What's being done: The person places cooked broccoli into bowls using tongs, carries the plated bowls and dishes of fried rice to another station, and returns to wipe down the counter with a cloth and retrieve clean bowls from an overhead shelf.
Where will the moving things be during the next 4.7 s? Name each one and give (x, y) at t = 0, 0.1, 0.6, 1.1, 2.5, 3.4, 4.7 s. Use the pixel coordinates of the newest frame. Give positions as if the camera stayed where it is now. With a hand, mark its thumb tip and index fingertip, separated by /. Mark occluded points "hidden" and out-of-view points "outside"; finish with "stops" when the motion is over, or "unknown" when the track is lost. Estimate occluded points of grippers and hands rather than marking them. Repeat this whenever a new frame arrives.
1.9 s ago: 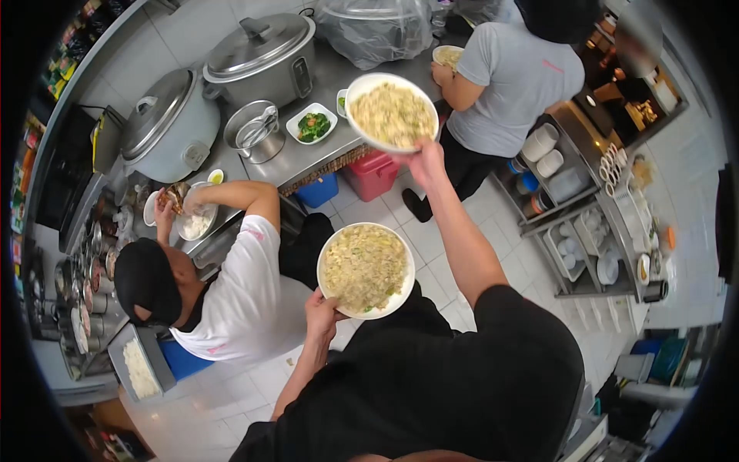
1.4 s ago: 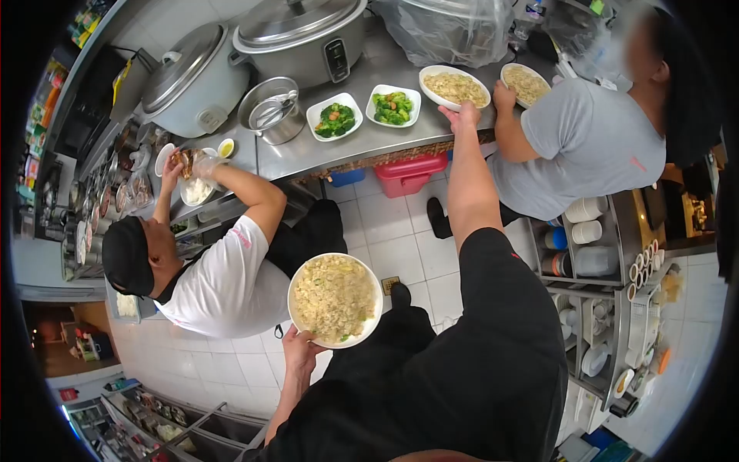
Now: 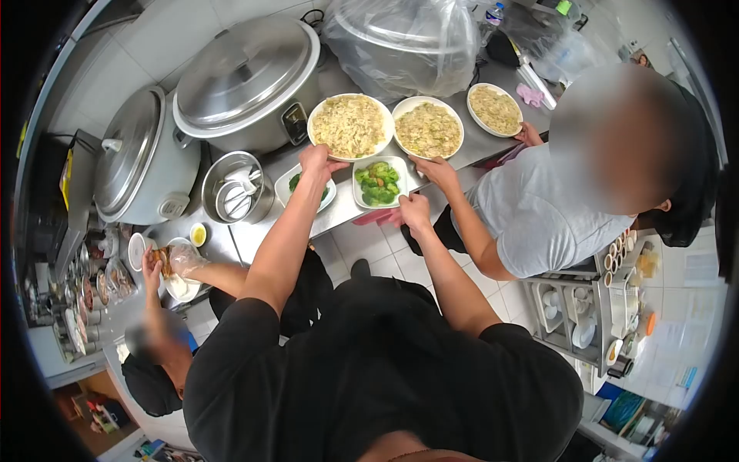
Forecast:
white bowl of fried rice: (350, 126) (350, 124) (351, 120) (349, 142) hidden hidden hidden
left hand: (330, 149)/(328, 143) (331, 146)/(331, 141) (330, 142)/(331, 138) (327, 257)/(333, 252) outside outside outside
right hand: (400, 197)/(396, 203) (401, 197)/(398, 204) (397, 195)/(392, 201) (391, 220)/(385, 223) outside outside outside

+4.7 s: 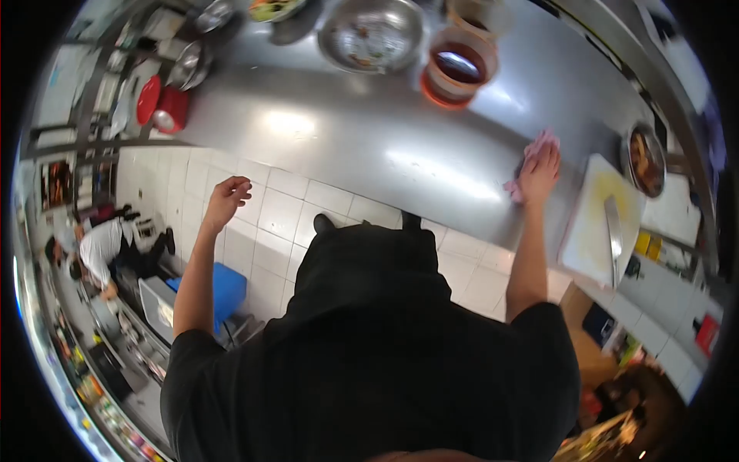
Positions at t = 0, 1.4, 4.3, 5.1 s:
pink cloth: (532, 162) (311, 5) (433, 137) (433, 137)
metal bowl of mixed vegetables: (275, 7) (244, 16) (232, 27) (264, 14)
left hand: (247, 184)/(250, 182) (239, 32)/(242, 34) unknown
right hand: (533, 155)/(549, 142) (311, 8)/outside unknown

